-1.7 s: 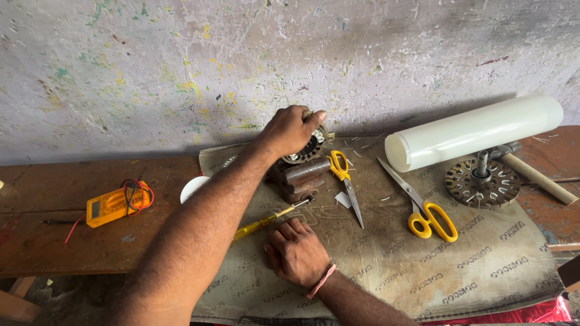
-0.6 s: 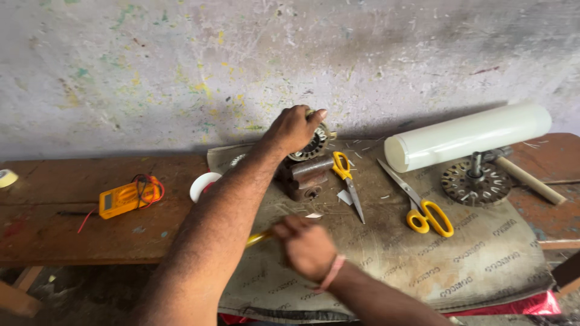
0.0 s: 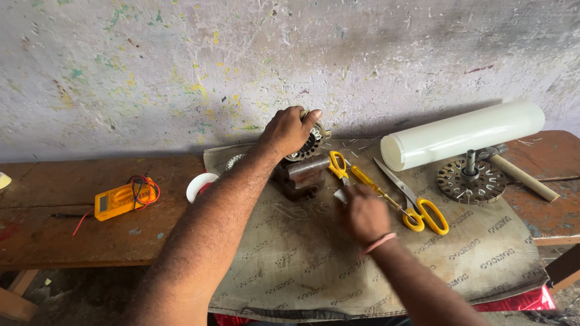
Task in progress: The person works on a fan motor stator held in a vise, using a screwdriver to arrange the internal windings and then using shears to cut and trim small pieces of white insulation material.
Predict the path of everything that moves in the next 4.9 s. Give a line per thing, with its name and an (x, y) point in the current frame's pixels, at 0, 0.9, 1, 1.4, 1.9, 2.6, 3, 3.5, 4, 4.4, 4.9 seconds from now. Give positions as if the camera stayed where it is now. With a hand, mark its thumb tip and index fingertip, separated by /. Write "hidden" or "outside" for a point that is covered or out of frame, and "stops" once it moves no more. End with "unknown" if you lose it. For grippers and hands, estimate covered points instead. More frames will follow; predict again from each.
left hand: (319, 112)/(303, 118) (320, 115)/(303, 124) (321, 115)/(304, 123) (322, 115)/(304, 128) (302, 110)/(300, 128) (305, 112)/(301, 123) stops
right hand: (337, 197)/(346, 192) (306, 196)/(313, 193) (306, 198)/(312, 191) (306, 199)/(316, 192) stops

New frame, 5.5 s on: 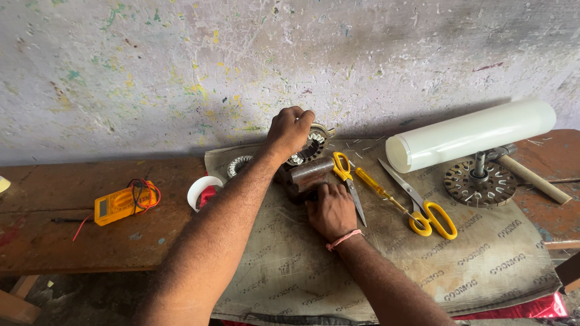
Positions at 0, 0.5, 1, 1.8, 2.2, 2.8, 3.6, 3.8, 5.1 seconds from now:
yellow-handled screwdriver: (381, 191) (381, 191) (381, 191) (381, 191) (377, 189) (297, 249) (276, 236) (278, 230) (329, 157)
right hand: (311, 199)/(322, 192) (311, 196)/(318, 198) (309, 200)/(318, 197) (309, 199)/(318, 197) (368, 178)/(371, 165) (301, 245)/(290, 239) (267, 257)/(252, 241) (267, 253)/(255, 235) (324, 158)/(331, 149)

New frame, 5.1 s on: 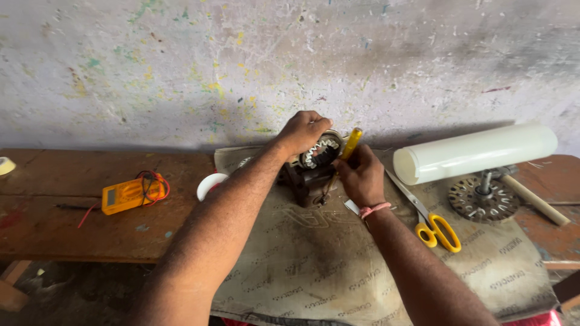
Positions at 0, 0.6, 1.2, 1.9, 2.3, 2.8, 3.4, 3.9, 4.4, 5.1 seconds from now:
yellow-handled screwdriver: (343, 161) (365, 167) (363, 167) (372, 188) (375, 178) (355, 167) (362, 168) (366, 185) (365, 184) (359, 182)
left hand: (328, 123)/(323, 130) (328, 122)/(323, 130) (325, 120)/(317, 135) (325, 119)/(319, 136) (326, 119)/(318, 136) (327, 119)/(318, 136) (326, 120)/(318, 137) (327, 121)/(317, 137) (339, 120)/(325, 132) (317, 182)/(295, 154)
right hand: (337, 162)/(345, 154) (361, 163)/(364, 162) (349, 185)/(347, 164) (358, 200)/(347, 185) (356, 192)/(346, 178) (343, 187)/(340, 182) (346, 188)/(341, 182) (341, 193)/(346, 195) (341, 195)/(346, 187) (345, 197)/(343, 185)

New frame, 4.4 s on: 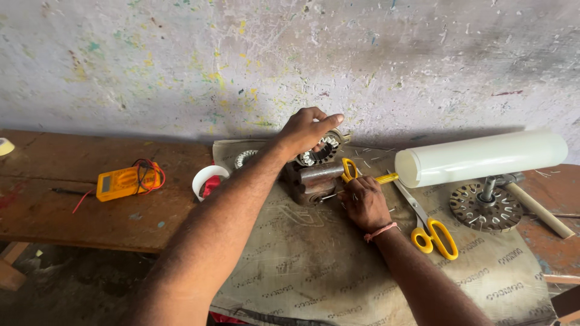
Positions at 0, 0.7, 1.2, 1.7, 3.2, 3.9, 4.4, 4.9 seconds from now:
yellow-handled screwdriver: (366, 185) (360, 182) (358, 184) (358, 182) (423, 174) (380, 204) (370, 178) (366, 189)
left hand: (341, 118)/(327, 130) (316, 181)/(295, 151) (316, 182)/(298, 153) (316, 179)/(297, 150) (320, 182)/(297, 157) (320, 180)/(297, 156) (318, 180)/(295, 149) (318, 177)/(296, 147)
right hand: (341, 195)/(346, 187) (345, 197)/(343, 184) (346, 191)/(340, 176) (343, 195)/(342, 188) (415, 173)/(417, 157) (352, 192)/(359, 188) (345, 169)/(352, 166) (341, 173)/(342, 173)

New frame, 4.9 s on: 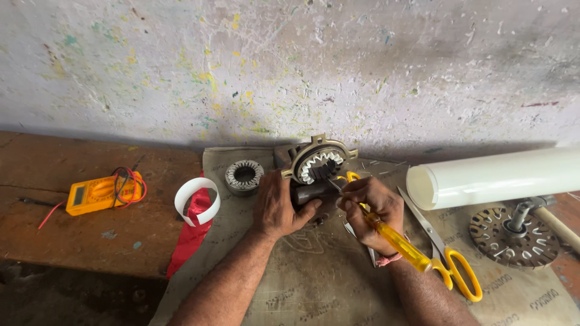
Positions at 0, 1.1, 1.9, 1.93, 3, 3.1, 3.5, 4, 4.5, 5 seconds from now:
yellow-handled screwdriver: (377, 223) (364, 229) (366, 224) (364, 222) (364, 239) (362, 242) (363, 224) (353, 219) (363, 239) (365, 221)
right hand: (348, 201)/(349, 201) (342, 207)/(342, 197) (345, 205)/(343, 203) (344, 204)/(343, 201) (344, 209)/(342, 208) (343, 209)/(340, 208) (343, 203)/(341, 201) (332, 194)/(330, 192) (340, 209)/(338, 211) (340, 201)/(342, 198)

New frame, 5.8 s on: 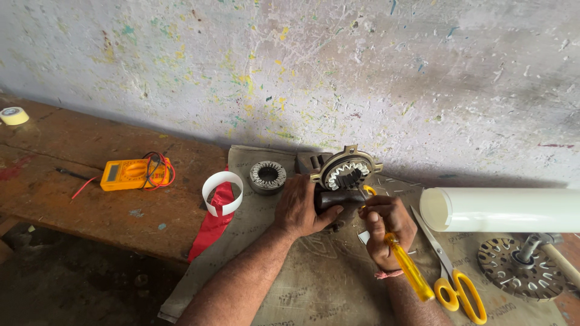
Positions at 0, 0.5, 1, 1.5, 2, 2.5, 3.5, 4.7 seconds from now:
yellow-handled screwdriver: (394, 245) (396, 229) (403, 228) (401, 244) (376, 222) (412, 213) (419, 236) (419, 236)
large yellow-handled shears: (448, 266) (448, 266) (448, 266) (448, 266) (448, 266) (448, 266) (461, 277) (466, 304)
curled white insulation strip: (222, 193) (222, 193) (222, 193) (222, 193) (222, 193) (222, 193) (222, 193) (271, 200)
left hand: (341, 209)/(320, 171) (341, 210)/(321, 172) (338, 209)/(319, 177) (339, 208)/(317, 173) (340, 210)/(320, 178) (338, 210)/(319, 177) (306, 213)/(295, 191) (267, 202)/(268, 190)
right hand: (373, 210)/(369, 213) (375, 201)/(371, 204) (375, 197)/(370, 200) (376, 211)/(372, 216) (358, 194)/(359, 195) (403, 228)/(412, 230) (430, 275)/(440, 267) outside/(469, 291)

